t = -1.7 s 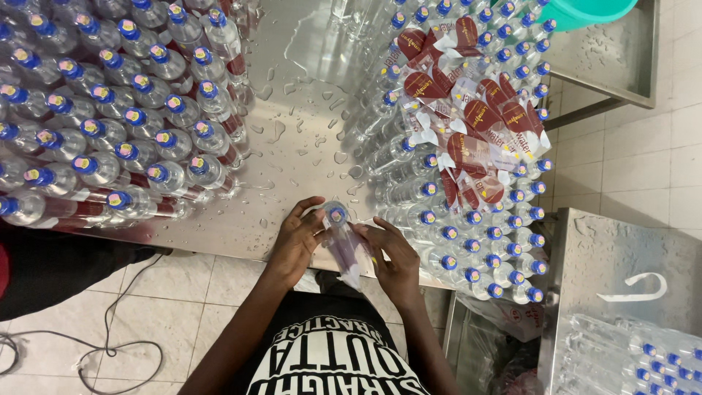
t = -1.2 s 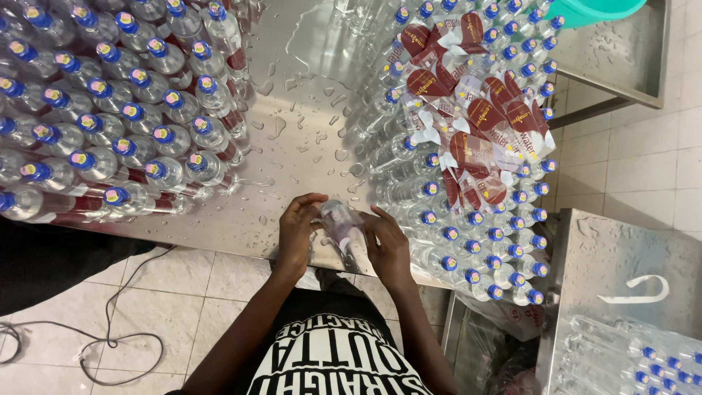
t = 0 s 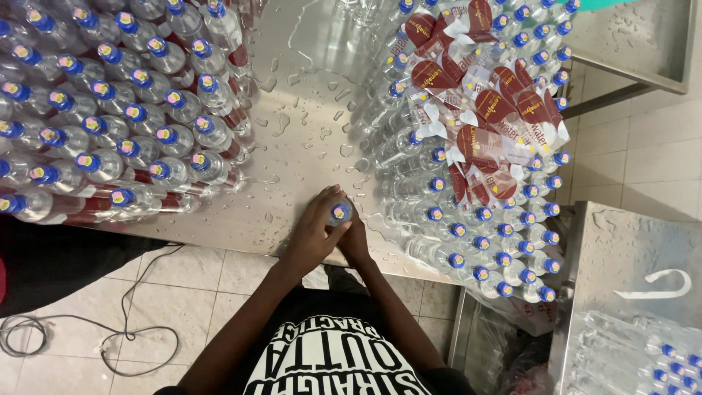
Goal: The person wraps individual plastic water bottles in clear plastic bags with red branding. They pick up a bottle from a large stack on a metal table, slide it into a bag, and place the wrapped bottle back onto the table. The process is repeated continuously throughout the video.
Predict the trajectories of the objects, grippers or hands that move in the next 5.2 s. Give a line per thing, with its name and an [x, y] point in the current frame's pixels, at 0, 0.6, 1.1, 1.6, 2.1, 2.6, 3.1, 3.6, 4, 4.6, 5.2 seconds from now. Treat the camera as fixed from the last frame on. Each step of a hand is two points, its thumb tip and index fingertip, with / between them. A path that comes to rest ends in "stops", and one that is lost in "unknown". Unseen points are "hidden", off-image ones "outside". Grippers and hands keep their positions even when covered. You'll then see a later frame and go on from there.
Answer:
clear water bottle with blue cap: [340, 215] [334, 194] [276, 28] hidden hidden hidden hidden hidden hidden hidden hidden
clear plastic sleeve with red branding: [339, 222] [335, 204] [278, 40] hidden hidden hidden hidden hidden hidden hidden hidden
pile of red and clear plastic sleeves: [483, 102] [483, 102] [483, 102] [483, 102] [484, 88] [485, 102] [481, 90] [488, 57] [488, 51] [537, 52] [492, 58]
clear water bottle with blue cap: hidden hidden hidden hidden hidden hidden hidden hidden hidden [471, 219] [436, 225]
clear plastic sleeve with red branding: hidden hidden hidden hidden hidden hidden hidden [472, 165] [474, 170] [533, 18] [501, 35]
left hand: [349, 223]/[343, 194] [335, 195]/[333, 173] [272, 6]/outside [256, 6]/outside [409, 115]/[452, 80] [431, 114]/[473, 98] [452, 112]/[488, 103] [478, 83]/[510, 62] [455, 168]/[492, 169] [553, 17]/[571, 10] [489, 44]/[496, 36]
right hand: [321, 225]/[345, 194] [334, 229]/[355, 191] [401, 245]/[404, 220] [444, 159]/[444, 115] [435, 132]/[451, 86] [547, 138]/[573, 133] [523, 124]/[549, 104] [552, 69]/[570, 38] [551, 108]/[562, 88] [577, 208]/[582, 191] [429, 215]/[442, 202]

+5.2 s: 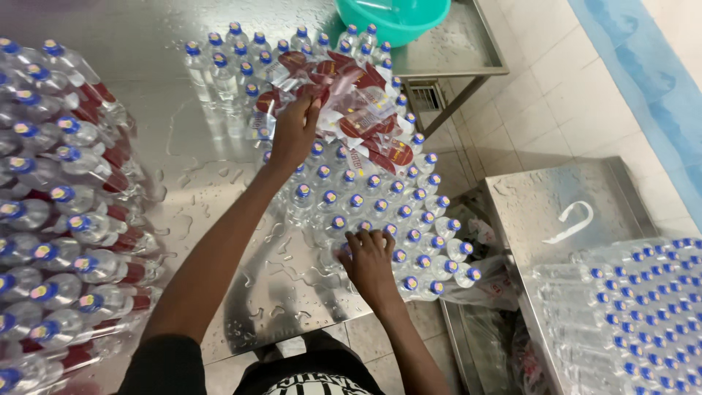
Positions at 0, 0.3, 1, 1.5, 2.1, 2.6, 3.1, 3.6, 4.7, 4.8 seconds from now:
clear water bottle with blue cap: [347, 259] [329, 260] hidden hidden [265, 290] [279, 284] [286, 277] [288, 278] [223, 239] [194, 215]
clear plastic sleeve with red branding: [332, 88] [259, 161] [244, 263] [255, 285] [284, 294] [312, 284] [293, 274] [290, 280] [232, 246] [201, 224]
left hand: [314, 102]/[320, 94] [249, 171]/[240, 160] [218, 291]/[232, 286] [227, 295]/[209, 266] [274, 308]/[260, 287] [269, 284]/[270, 268] [269, 298]/[267, 275] [268, 296]/[264, 275] [226, 236]/[213, 219] [201, 212]/[183, 197]
right hand: [340, 252]/[346, 236] [324, 260]/[331, 250] [281, 273]/[274, 258] [269, 302]/[270, 269] [290, 296]/[291, 285] [307, 290]/[301, 281] [300, 286]/[288, 259] [270, 293]/[293, 255] [271, 288]/[284, 249] [292, 279]/[295, 238]

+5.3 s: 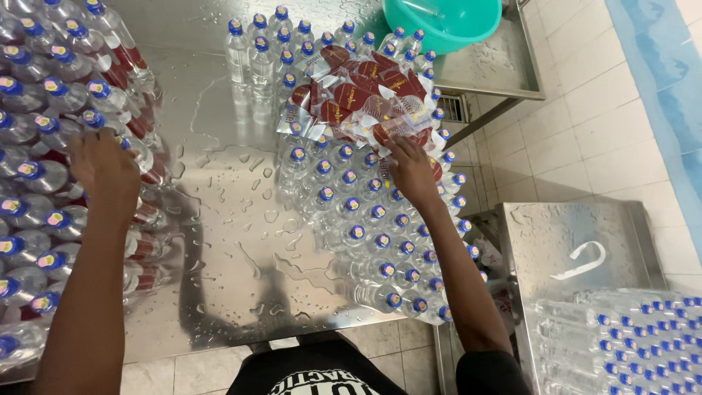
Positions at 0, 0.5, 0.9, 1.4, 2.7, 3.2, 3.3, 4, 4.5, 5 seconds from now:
clear water bottle with blue cap: hidden hidden hidden [306, 228] [284, 280] [286, 280] stops
clear plastic sleeve with red branding: [397, 136] [368, 162] [295, 257] [245, 277] [309, 292] [293, 280] [296, 276] [287, 281] stops
left hand: [116, 152]/[112, 144] [277, 230]/[279, 212] [293, 272]/[278, 239] [232, 283]/[221, 272] [254, 283]/[265, 274] [259, 278]/[264, 265] [259, 290]/[263, 269] [263, 297]/[260, 271] [288, 286]/[281, 263] [289, 285]/[281, 264]
right hand: [390, 160]/[386, 143] [364, 186]/[365, 177] [286, 257]/[287, 243] [293, 231]/[303, 221] [308, 297]/[298, 288] [304, 282]/[291, 271] [306, 278]/[301, 267] [265, 293]/[287, 256] [265, 292]/[288, 257] [269, 288]/[286, 259]

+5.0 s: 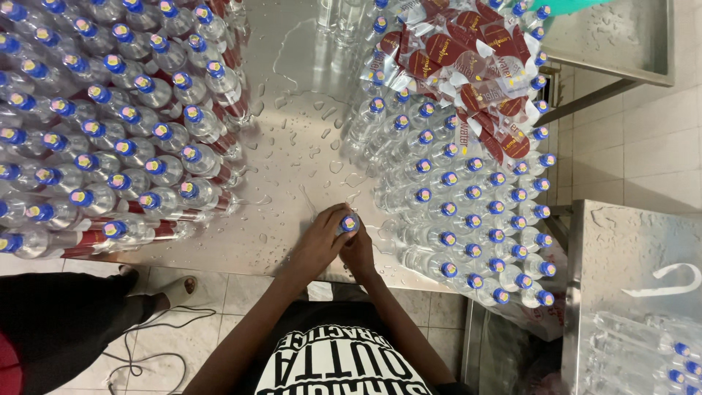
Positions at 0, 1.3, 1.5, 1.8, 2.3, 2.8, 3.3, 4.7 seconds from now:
clear water bottle with blue cap: [348, 226] [235, 116] stops
clear plastic sleeve with red branding: [347, 234] [243, 130] stops
clear water bottle with blue cap: hidden hidden hidden hidden [403, 208] [340, 229] [334, 233] [343, 232]
clear plastic sleeve with red branding: hidden [428, 63] [386, 135] [344, 245] [306, 248] [284, 237] [302, 228] [343, 252]
left hand: [354, 234]/[349, 212] [310, 175]/[302, 159] [326, 180]/[360, 188] [337, 201]/[367, 202] [318, 229]/[320, 221] [293, 221]/[291, 217] [318, 214]/[311, 221] [345, 264]/[331, 231]
right hand: [330, 234]/[350, 210] [430, 80]/[431, 77] [409, 159]/[408, 159] [364, 266]/[361, 266] [409, 204]/[422, 195] [335, 236]/[342, 218] [320, 253]/[340, 228] [365, 250]/[366, 243]

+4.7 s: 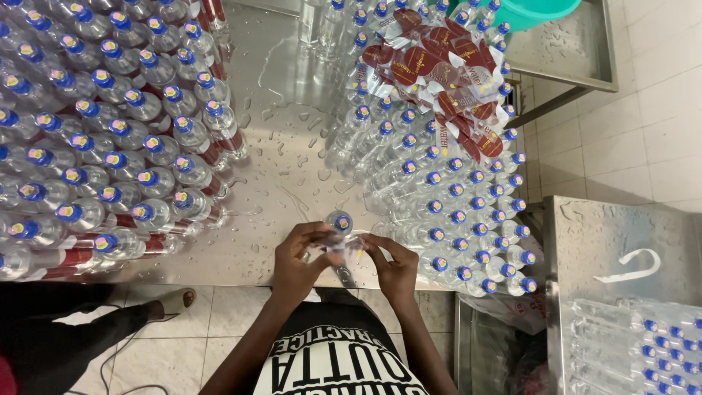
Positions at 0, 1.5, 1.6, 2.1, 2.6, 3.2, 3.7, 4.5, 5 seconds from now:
clear water bottle with blue cap: [341, 226] [342, 225] [342, 225] [341, 228] [340, 227] [307, 235] [154, 260] [161, 247] [161, 247]
clear plastic sleeve with red branding: [341, 246] [354, 225] [347, 229] [339, 230] [338, 235] [314, 237] [167, 257] [181, 244] [181, 244]
left hand: [346, 256]/[329, 226] [327, 235]/[330, 214] [326, 237]/[328, 215] [320, 244]/[319, 218] [352, 232]/[344, 207] [311, 242]/[297, 221] [161, 253]/[125, 256] [195, 261]/[128, 278] [378, 237]/[385, 227]
right hand: [361, 244]/[362, 237] [354, 218]/[351, 220] [352, 226]/[352, 214] [327, 238]/[352, 207] [321, 237]/[340, 213] [304, 259]/[322, 212] [333, 240]/[334, 215] [451, 152]/[448, 148] [464, 162]/[469, 163]

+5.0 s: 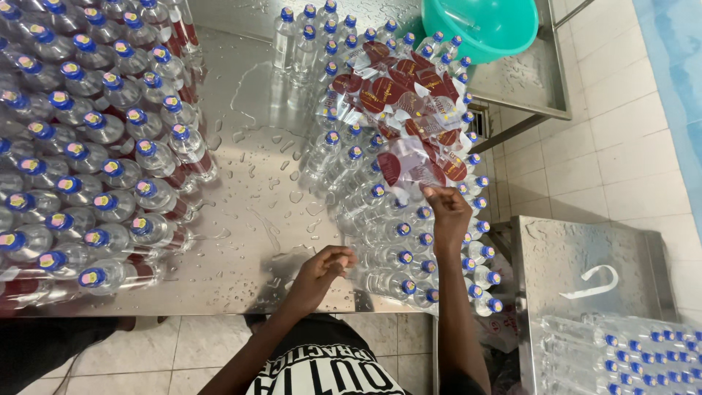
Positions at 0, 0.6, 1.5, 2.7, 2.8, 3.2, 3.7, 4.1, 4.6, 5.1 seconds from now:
clear water bottle with blue cap: hidden [337, 175] [307, 256] [313, 255] [312, 255] [315, 256] [314, 255] [316, 256] [295, 263] [217, 291]
clear plastic sleeve with red branding: [410, 167] [290, 241] [263, 254] [315, 253] [313, 255] [315, 255] [312, 256] [315, 261] [293, 268] [226, 287]
left hand: [344, 263]/[352, 252] [288, 244]/[283, 233] [274, 252]/[256, 250] [294, 273]/[298, 251] [292, 275]/[298, 249] [289, 277]/[293, 250] [308, 259]/[304, 234] [325, 260]/[320, 237] [305, 268]/[295, 246] [224, 304]/[207, 284]
right hand: [426, 189]/[431, 190] [334, 155]/[340, 156] [304, 259]/[317, 242] [332, 264]/[327, 242] [327, 269]/[322, 241] [296, 262]/[324, 236] [288, 259]/[319, 236] [293, 256]/[318, 237] [274, 272]/[285, 257] [238, 298]/[249, 252]

